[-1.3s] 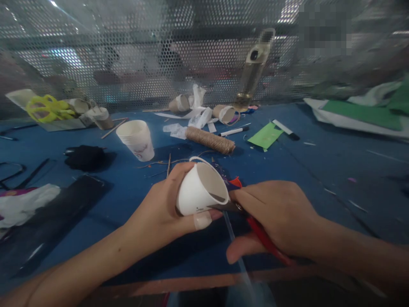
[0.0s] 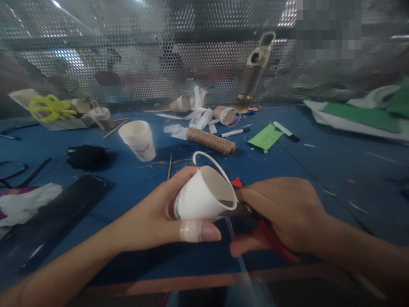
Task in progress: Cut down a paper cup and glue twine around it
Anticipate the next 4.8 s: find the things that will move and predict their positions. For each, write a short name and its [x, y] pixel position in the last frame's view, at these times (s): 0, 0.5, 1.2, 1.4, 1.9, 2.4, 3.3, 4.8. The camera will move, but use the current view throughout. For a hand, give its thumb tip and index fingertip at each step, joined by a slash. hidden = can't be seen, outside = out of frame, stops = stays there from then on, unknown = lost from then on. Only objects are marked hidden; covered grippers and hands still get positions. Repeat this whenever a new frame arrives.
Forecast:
red-handled snips: [259, 223] [256, 219] [253, 219] [253, 220] [251, 218] [255, 222] [259, 223] [249, 214]
white paper cup rim ring: [216, 165] [216, 168] [212, 168] [211, 166] [211, 168] [210, 175] stops
left hand: [218, 231]/[220, 187] [218, 231]/[220, 187] [225, 220]/[212, 184] [225, 221]/[211, 186] [225, 218]/[208, 181] [221, 232]/[217, 186] [217, 240]/[223, 194] [222, 224]/[213, 188]
right hand: [226, 228]/[248, 212] [224, 247]/[246, 208] [224, 255]/[244, 210] [225, 251]/[245, 213] [223, 244]/[242, 209] [225, 242]/[246, 212] [227, 246]/[250, 215] [218, 237]/[239, 205]

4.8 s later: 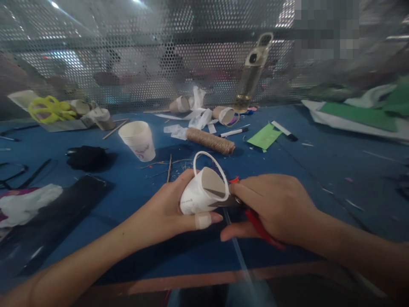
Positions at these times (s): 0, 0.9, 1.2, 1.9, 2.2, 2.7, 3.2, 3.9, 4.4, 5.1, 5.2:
white paper cup with pink print: [203, 191] [205, 192] [206, 195] [206, 197] [206, 200] [208, 198] [208, 200] [200, 183] stops
red-handled snips: [247, 211] [245, 212] [247, 214] [252, 217] [249, 216] [250, 216] [276, 195] [263, 196] [260, 196] [254, 199] [254, 200]
white paper cup rim ring: [211, 172] [208, 177] [209, 179] [208, 185] [209, 190] [207, 194] [206, 175] stops
left hand: [221, 222]/[212, 187] [225, 217]/[211, 183] [228, 222]/[211, 183] [229, 238]/[225, 196] [233, 232]/[225, 192] [234, 233]/[224, 188] [226, 238]/[224, 190] [218, 197]/[212, 174] [221, 205]/[211, 176] [217, 216]/[209, 169] [217, 222]/[208, 169]
right hand: [218, 234]/[238, 203] [216, 220]/[234, 201] [216, 221]/[235, 200] [234, 199]/[241, 204] [223, 213]/[236, 202] [234, 201]/[240, 204] [254, 213]/[241, 190] [237, 214]/[234, 189] [228, 212]/[234, 188] [221, 206]/[230, 188] [221, 205]/[229, 187]

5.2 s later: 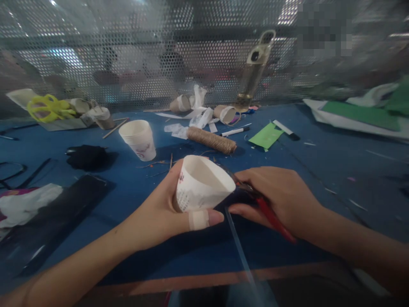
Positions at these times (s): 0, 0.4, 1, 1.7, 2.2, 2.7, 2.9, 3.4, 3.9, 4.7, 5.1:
white paper cup with pink print: [204, 182] [210, 187] [215, 194] [222, 202] [223, 203] [225, 207] [223, 205] [226, 213] [227, 219] [226, 230] [229, 241]
red-handled snips: [259, 200] [259, 197] [253, 194] [252, 193] [252, 192] [252, 189] [250, 189] [251, 190] [250, 192] [249, 199] [250, 203]
left hand: [222, 223]/[211, 168] [217, 213]/[212, 162] [203, 203]/[213, 167] [207, 206]/[219, 179] [209, 211]/[216, 177] [211, 219]/[223, 181] [208, 217]/[220, 181] [210, 226]/[227, 186] [210, 237]/[233, 188] [214, 265]/[235, 199] outside/[246, 214]
right hand: [226, 206]/[233, 187] [231, 188]/[236, 184] [245, 183]/[236, 182] [246, 181]/[236, 176] [251, 176]/[240, 176] [250, 174]/[240, 175] [250, 174]/[241, 175] [253, 173]/[240, 177] [247, 176]/[240, 180] [242, 182]/[236, 184] [237, 189]/[236, 188]

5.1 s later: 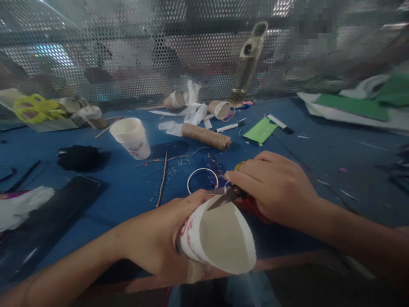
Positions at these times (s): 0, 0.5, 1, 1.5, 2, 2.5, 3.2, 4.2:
white paper cup with pink print: [219, 235] [220, 250] [218, 224] [215, 213] [217, 228] [217, 244] [215, 218] [216, 232]
red-handled snips: [242, 197] [240, 203] [240, 195] [242, 192] [243, 198] [241, 206] [241, 197] [243, 205]
left hand: outside/[237, 207] outside/[232, 234] [209, 294]/[231, 195] [216, 248]/[223, 185] [210, 278]/[232, 192] [233, 264]/[243, 193] [214, 279]/[228, 198] [211, 278]/[234, 209]
right hand: [228, 184]/[228, 183] [230, 187]/[227, 187] [239, 176]/[233, 185] [242, 176]/[234, 183] [236, 179]/[231, 185] [233, 185]/[230, 192] [241, 180]/[230, 187] [239, 182]/[233, 194]

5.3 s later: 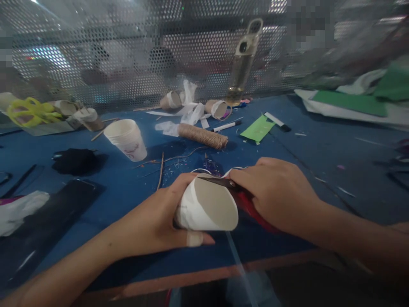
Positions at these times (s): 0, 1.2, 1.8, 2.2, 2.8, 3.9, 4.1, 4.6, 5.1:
white paper cup with pink print: [206, 204] [208, 245] [213, 269] [208, 218] [212, 233] [212, 260] [216, 253] [225, 270] [220, 278]
red-handled snips: [238, 192] [235, 210] [234, 220] [239, 196] [239, 204] [237, 214] [240, 212] [235, 223] [234, 225]
left hand: [212, 252]/[211, 183] [182, 290]/[201, 233] outside/[217, 260] [201, 272]/[218, 192] [208, 278]/[223, 200] outside/[209, 256] [203, 293]/[220, 226] [210, 294]/[227, 236] outside/[224, 244]
right hand: [244, 179]/[236, 190] [229, 186]/[230, 200] [226, 196]/[223, 206] [242, 180]/[235, 195] [243, 183]/[232, 198] [231, 189]/[233, 205] [227, 187]/[223, 192] [216, 198]/[213, 195] [216, 201]/[217, 200]

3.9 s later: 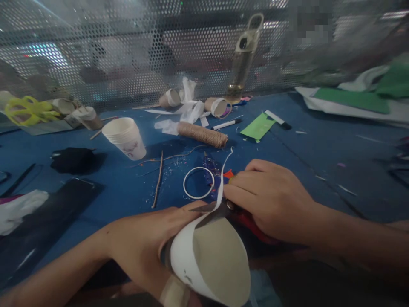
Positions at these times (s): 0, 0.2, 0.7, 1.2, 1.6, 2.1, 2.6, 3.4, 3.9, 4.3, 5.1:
white paper cup with pink print: [211, 259] [215, 252] [224, 269] [219, 277] [217, 271] [210, 219] [211, 235] [211, 244] [208, 223] [206, 228] [210, 252]
red-handled snips: [236, 212] [240, 210] [235, 222] [234, 224] [234, 216] [239, 193] [240, 199] [239, 206] [240, 194] [238, 196] [236, 208]
left hand: outside/[208, 255] [202, 292]/[220, 225] [209, 292]/[226, 234] outside/[223, 243] outside/[222, 230] [203, 249]/[216, 189] [194, 295]/[230, 211] outside/[231, 231] [196, 250]/[215, 186] [193, 273]/[219, 194] outside/[208, 264]
right hand: [230, 187]/[233, 204] [226, 186]/[222, 191] [216, 197]/[213, 193] [215, 200]/[217, 199] [221, 193]/[224, 200] [242, 172]/[234, 186] [236, 180]/[234, 192] [239, 184]/[236, 199] [244, 176]/[235, 188] [239, 178]/[234, 192] [235, 185]/[229, 200]

